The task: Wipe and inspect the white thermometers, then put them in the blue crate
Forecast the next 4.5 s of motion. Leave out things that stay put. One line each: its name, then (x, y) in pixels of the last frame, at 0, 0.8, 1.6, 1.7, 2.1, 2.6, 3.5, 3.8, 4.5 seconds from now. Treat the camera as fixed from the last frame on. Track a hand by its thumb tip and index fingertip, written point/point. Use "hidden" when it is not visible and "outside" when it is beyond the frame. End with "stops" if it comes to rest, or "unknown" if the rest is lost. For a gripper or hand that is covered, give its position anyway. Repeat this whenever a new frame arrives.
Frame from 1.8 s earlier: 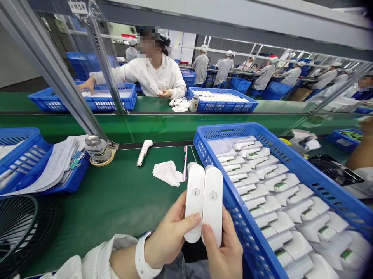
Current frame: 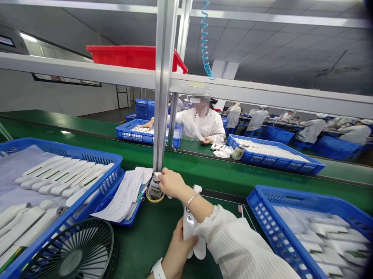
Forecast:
white thermometer: (188, 225) (235, 262) outside outside outside outside outside outside outside
white thermometer: (199, 236) outside outside outside outside outside outside outside outside
white wiping cloth: (158, 178) (269, 275) outside outside outside outside outside outside (283, 260)
left hand: (200, 235)/(189, 213) outside/(240, 250) outside outside outside outside outside outside outside/(256, 274)
right hand: (158, 183)/(160, 181) (255, 270)/(251, 266) outside outside outside outside outside outside outside/(279, 272)

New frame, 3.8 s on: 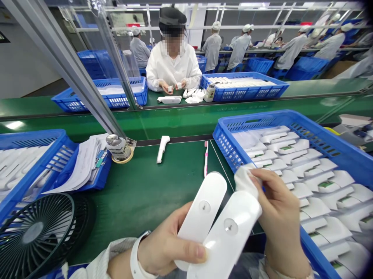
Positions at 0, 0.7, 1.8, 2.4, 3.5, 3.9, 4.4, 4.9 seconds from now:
white thermometer: (202, 217) (209, 197) (210, 219) (207, 215) (210, 212) (212, 212) (212, 211) (203, 208)
white thermometer: (226, 236) (226, 196) (225, 221) (233, 220) (229, 220) (230, 219) (230, 218) (227, 200)
white wiping cloth: (246, 181) (222, 169) stops
left hand: (210, 257)/(218, 215) (210, 217)/(201, 185) (227, 253)/(217, 198) (216, 228)/(206, 197) (204, 189)/(211, 174) (207, 189)/(213, 175) (212, 194)/(211, 175) (220, 214)/(204, 173)
right hand: (249, 180)/(247, 173) (217, 193)/(218, 178) (231, 190)/(216, 180) (226, 213)/(246, 182) (229, 186)/(229, 170) (230, 185)/(230, 170) (230, 185)/(229, 170) (236, 174)/(237, 158)

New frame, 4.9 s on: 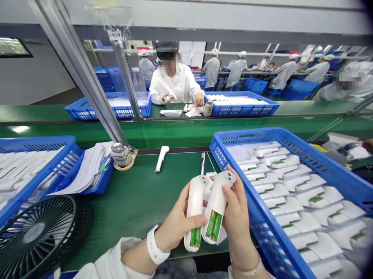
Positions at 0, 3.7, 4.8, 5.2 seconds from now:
white thermometer: (195, 213) (168, 194) (173, 198) (173, 199)
white thermometer: (217, 207) (228, 210) (196, 200) (195, 201)
left hand: (209, 217)/(198, 181) (176, 188)/(171, 179) (169, 182)/(187, 189) (170, 184)/(181, 182)
right hand: (224, 183)/(227, 168) (232, 219)/(230, 210) (203, 206)/(198, 197) (202, 203)/(195, 199)

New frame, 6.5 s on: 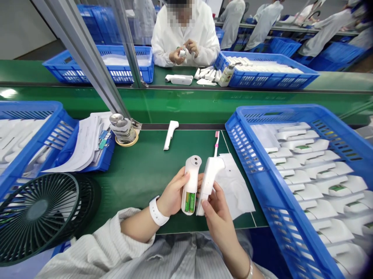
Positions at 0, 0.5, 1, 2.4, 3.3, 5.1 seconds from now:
white thermometer: (191, 184) (191, 184) (190, 183) (184, 183) (187, 190) outside
white thermometer: (207, 184) (206, 186) (207, 189) (207, 192) (206, 193) outside
left hand: (191, 172)/(197, 169) (192, 172)/(197, 165) (191, 172)/(198, 167) (186, 171)/(196, 168) (206, 193)/(199, 166) unknown
right hand: (204, 198)/(209, 180) (214, 196)/(213, 180) (225, 194)/(212, 179) (211, 194)/(203, 186) (211, 194)/(203, 185) outside

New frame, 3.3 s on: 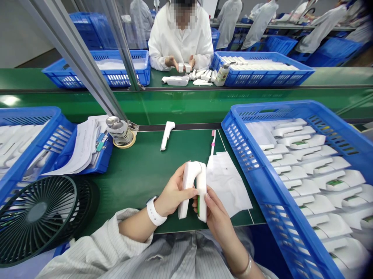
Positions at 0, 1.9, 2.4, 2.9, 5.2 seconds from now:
white thermometer: (186, 190) outside outside hidden hidden
white thermometer: (202, 191) outside outside hidden hidden
right hand: (206, 192)/(199, 184) outside outside outside (249, 224)/(235, 203)

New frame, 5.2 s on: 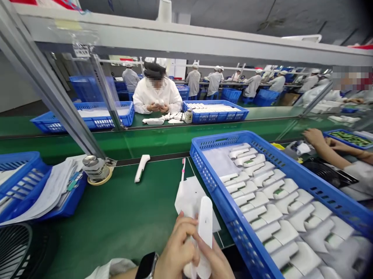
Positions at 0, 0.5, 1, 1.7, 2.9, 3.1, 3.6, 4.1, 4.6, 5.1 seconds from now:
white thermometer: (190, 263) (189, 227) (186, 222) (193, 222) (177, 218) (178, 222) (180, 224) (181, 225) (181, 230) (186, 237)
white thermometer: (205, 236) (209, 231) (200, 230) (205, 223) (207, 239) (203, 236) (202, 231) (200, 231) (202, 234) (206, 227)
left hand: (200, 259)/(194, 266) (197, 258)/(204, 250) (195, 256)/(194, 223) (199, 261)/(186, 215) (183, 229)/(185, 222) (174, 218)/(185, 221) (175, 218)/(187, 220) (176, 226)/(187, 222) (174, 238)/(189, 229) (187, 256)/(188, 225)
right hand: (200, 238)/(193, 221) (202, 236)/(201, 214) (207, 233)/(206, 211) (197, 236)/(202, 213) (205, 224)/(199, 225) (209, 218)/(197, 219) (207, 215)/(198, 213) (206, 219)/(198, 215) (208, 227)/(201, 218) (204, 235)/(200, 218)

